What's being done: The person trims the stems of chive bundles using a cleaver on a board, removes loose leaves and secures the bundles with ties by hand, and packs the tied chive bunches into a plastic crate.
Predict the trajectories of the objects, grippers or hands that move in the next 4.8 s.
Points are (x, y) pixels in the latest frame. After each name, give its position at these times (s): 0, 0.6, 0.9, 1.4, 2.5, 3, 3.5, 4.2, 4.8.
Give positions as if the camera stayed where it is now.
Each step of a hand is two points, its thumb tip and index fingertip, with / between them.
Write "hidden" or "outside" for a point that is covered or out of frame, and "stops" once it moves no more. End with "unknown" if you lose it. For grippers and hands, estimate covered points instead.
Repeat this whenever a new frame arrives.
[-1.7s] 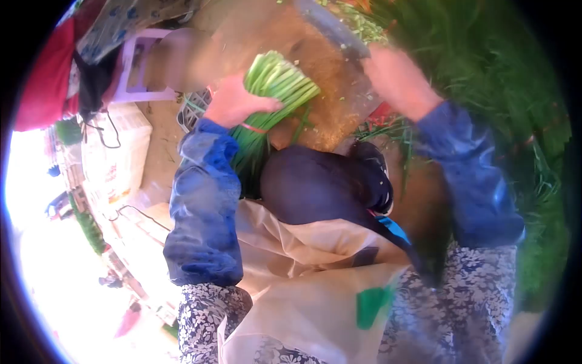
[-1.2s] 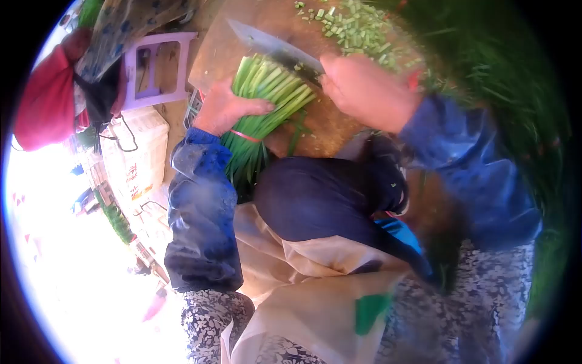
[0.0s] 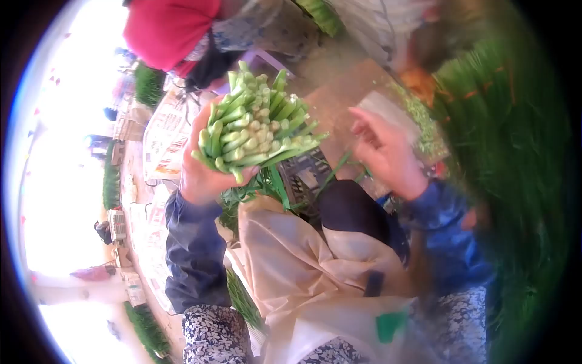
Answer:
chive bundle with red tie: (250, 141) (310, 226) (318, 230) (335, 234) (323, 266) (327, 273) (292, 261) (280, 253) (300, 241)
left hand: (255, 170)/(218, 97) (223, 250)/(216, 229) (197, 236)/(189, 201) (313, 239)/(304, 182) (291, 255)/(268, 194) (316, 276)/(300, 216) (285, 253)/(261, 192) (278, 252)/(250, 191) (284, 233)/(264, 179)
right hand: (356, 150)/(352, 118) (310, 288)/(294, 281) (309, 297)/(298, 287) (322, 289)/(315, 275) (355, 308)/(347, 282) (344, 293)/(338, 274) (306, 270)/(300, 267) (293, 258)/(293, 253) (292, 320)/(284, 320)

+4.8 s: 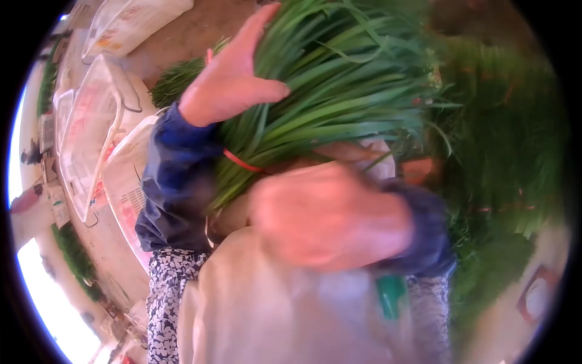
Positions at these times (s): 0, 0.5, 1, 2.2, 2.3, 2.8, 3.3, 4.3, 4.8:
chive bundle with red tie: (300, 105) (301, 84) (290, 97) (287, 95) (281, 96) (279, 99) (257, 103) (287, 97) (279, 91)
left hand: (281, 87)/(279, 9) (292, 96)/(277, 10) (283, 96)/(288, 26) (277, 86)/(268, 14) (267, 82)/(255, 14) (271, 92)/(260, 15) (256, 84)/outside (262, 77)/outside (238, 64)/(226, 1)
right hand: (289, 230)/(280, 230) (278, 82)/(292, 70) (284, 146)/(288, 135) (289, 156)/(281, 128) (296, 158)/(290, 133) (307, 66)/(307, 52) (285, 79)/(289, 83) (237, 232)/(220, 223) (250, 187)/(220, 176)

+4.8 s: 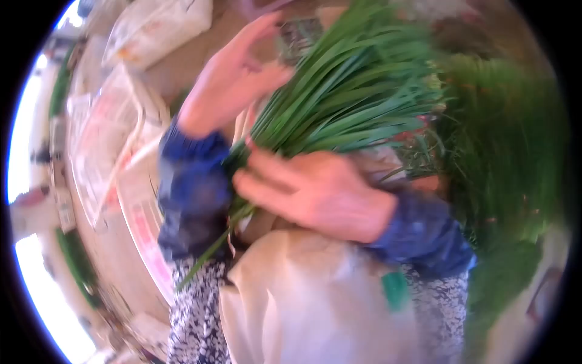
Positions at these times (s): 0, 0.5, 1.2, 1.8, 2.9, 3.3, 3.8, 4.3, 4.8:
chive bundle with red tie: (314, 105) (324, 110) (330, 116) (376, 89) (399, 96) (360, 117) (385, 135) (372, 139) (366, 138)
left hand: (279, 77)/(268, 19) (300, 160)/(277, 93) (327, 93)/(325, 43) (345, 92)/(334, 21) (341, 172)/(405, 77) (284, 177)/(300, 81) (322, 139)/(367, 122) (318, 135)/(364, 122) (326, 138)/(369, 123)
right hand: (287, 191)/(259, 179) (383, 115)/(376, 105) (373, 176)/(372, 162) (370, 163)/(385, 128) (373, 124)/(388, 84) (418, 141)/(409, 126) (482, 173)/(487, 163) (402, 182)/(406, 163) (416, 135)/(420, 130)

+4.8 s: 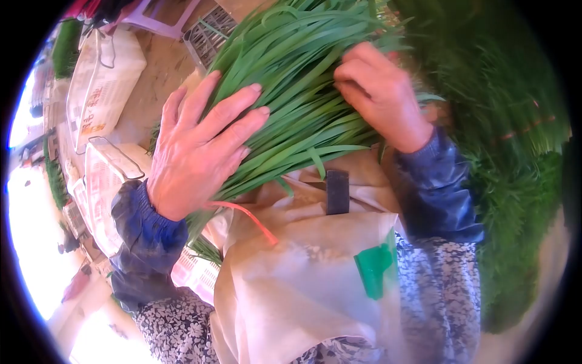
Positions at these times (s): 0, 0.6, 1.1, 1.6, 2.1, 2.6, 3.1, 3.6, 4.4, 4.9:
chive bundle with red tie: (268, 127) (227, 154) (207, 158) (206, 152) (248, 128) (250, 143) (260, 137) (258, 122) (267, 117) (248, 132)
single long chive leaf: hidden (227, 83) (145, 131) (241, 78) (343, 129) hidden hidden hidden hidden hidden
left hand: (230, 149)/(258, 113) (203, 156)/(199, 151) (161, 189)/(167, 184) (170, 203)/(148, 160) (201, 232)/(174, 167) (248, 116)/(237, 64) (247, 102)/(233, 54) (218, 84)/(190, 35) (231, 193)/(198, 109) (233, 179)/(202, 106)
right hand: (342, 84)/(343, 76) (280, 77)/(267, 28) (210, 172)/(208, 161) (193, 180)/(198, 174) (252, 191)/(239, 195) (242, 242)/(229, 212) (358, 55)/(364, 47) (350, 56)/(347, 37) (349, 52)/(355, 52) outside

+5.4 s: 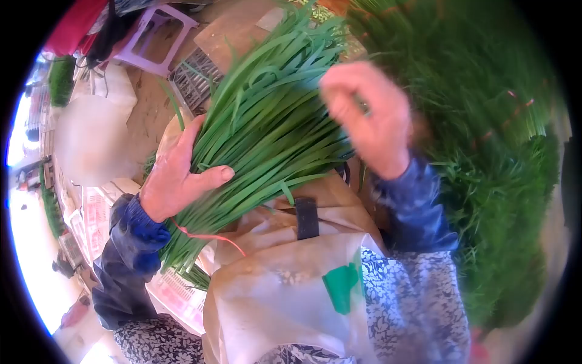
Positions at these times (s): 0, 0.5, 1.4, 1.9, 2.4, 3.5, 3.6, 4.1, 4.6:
chive bundle with red tie: (250, 155) (230, 156) (212, 146) (192, 206) (201, 200) (163, 203) (152, 192) (138, 227) (111, 155)
left hand: (228, 171)/(203, 116) (201, 137)/(191, 85) (178, 155)/(149, 98) (153, 237)/(119, 161) (176, 259)/(143, 203) (142, 252)/(141, 236) (158, 249)/(151, 228) (141, 264)/(121, 192) (144, 246)/(98, 177)
right hand: (325, 96)/(331, 82) (258, 204)/(238, 159) (248, 198)/(231, 135) (313, 204)/(272, 151) (222, 219)/(162, 192) (189, 213)/(126, 185) (174, 209)/(122, 166) (184, 247)/(112, 218) (191, 185)/(106, 106)

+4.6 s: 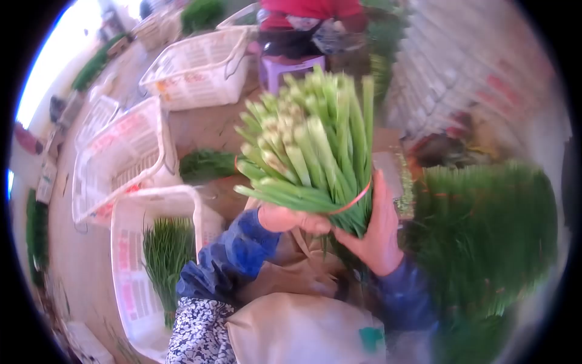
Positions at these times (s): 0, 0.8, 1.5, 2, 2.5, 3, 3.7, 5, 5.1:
chive bundle with red tie: (327, 173) (307, 251) (294, 254) (304, 250) (318, 233) (290, 221) (310, 222) (301, 215) (299, 214)
left hand: (316, 237)/(329, 179) (301, 246)/(309, 173) (289, 208)/(289, 208) (323, 259)/(354, 190) (305, 251)/(314, 190) (284, 244)/(291, 185) (297, 243)/(307, 188) (300, 236)/(309, 183) (299, 234)/(308, 184)
right hand: (338, 228)/(377, 171) (371, 240)/(352, 222) (366, 268)/(357, 232) (360, 266)/(360, 231) (356, 249)/(354, 227) (338, 262)/(334, 238) (344, 216)/(348, 201) (345, 208)/(344, 195) (359, 207)/(357, 199)

